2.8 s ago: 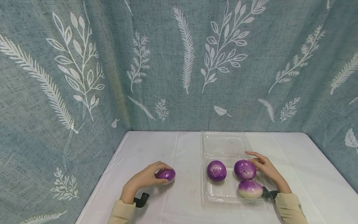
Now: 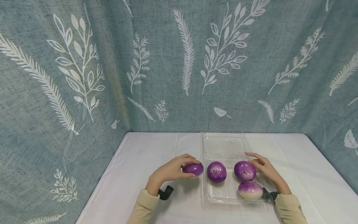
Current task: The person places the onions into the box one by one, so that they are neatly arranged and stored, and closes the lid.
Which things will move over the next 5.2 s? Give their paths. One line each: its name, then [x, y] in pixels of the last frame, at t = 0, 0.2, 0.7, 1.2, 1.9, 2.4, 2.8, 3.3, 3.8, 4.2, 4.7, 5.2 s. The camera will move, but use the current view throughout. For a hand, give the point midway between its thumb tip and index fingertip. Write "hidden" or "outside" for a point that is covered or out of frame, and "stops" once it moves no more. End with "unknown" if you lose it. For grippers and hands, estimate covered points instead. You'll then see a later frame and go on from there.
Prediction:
purple onion: [193, 169] [196, 168] [202, 170] [206, 170] [213, 174] [217, 178] [219, 181] [220, 183] [220, 185] [221, 186] stops
left hand: [190, 168] [193, 168] [199, 169] [202, 168] [208, 171] [212, 176] [213, 179] [214, 181] [214, 182] [215, 182] stops

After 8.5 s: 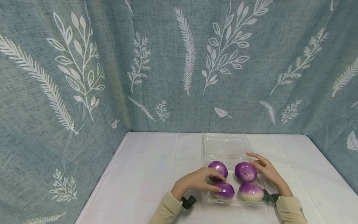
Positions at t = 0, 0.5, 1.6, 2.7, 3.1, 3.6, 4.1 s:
left hand: [214, 183] [212, 175] [202, 158] [198, 153] stops

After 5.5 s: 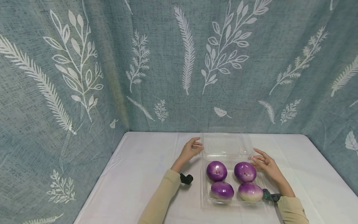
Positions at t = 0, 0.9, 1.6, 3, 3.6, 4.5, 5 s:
clear plastic box with hinged lid: [230, 169] [231, 168] [231, 167] [231, 167] [229, 164] [227, 162] [227, 160]
left hand: [194, 141] [193, 134] [194, 132] [194, 128] [194, 125] [194, 123] [194, 121]

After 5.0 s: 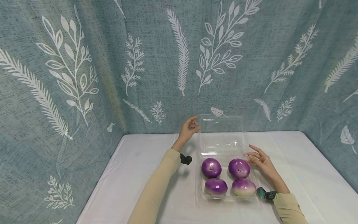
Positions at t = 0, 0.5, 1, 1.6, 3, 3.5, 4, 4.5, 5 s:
purple onion: [216, 187] [215, 186] [215, 184] [213, 182] [206, 176] [205, 174] stops
clear plastic box with hinged lid: [224, 159] [224, 158] [224, 157] [222, 155] [216, 149] [215, 148] stops
left hand: [191, 121] [192, 121] [192, 120] [191, 118] [185, 116] [185, 114] stops
right hand: [241, 150] [241, 149] [240, 148] [237, 146] [231, 142] [230, 141] [228, 139] stops

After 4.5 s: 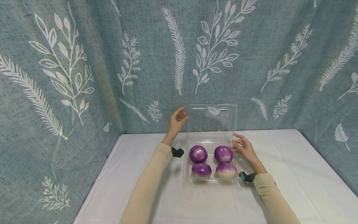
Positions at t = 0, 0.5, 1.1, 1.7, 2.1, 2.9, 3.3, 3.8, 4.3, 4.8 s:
left hand: [180, 112] [180, 112] [180, 113] [179, 115] [179, 116] [179, 117] [179, 119] [179, 121] [178, 123] [178, 125]
right hand: [225, 137] [224, 138] [224, 138] [225, 140] [226, 142] [228, 146] [229, 148] stops

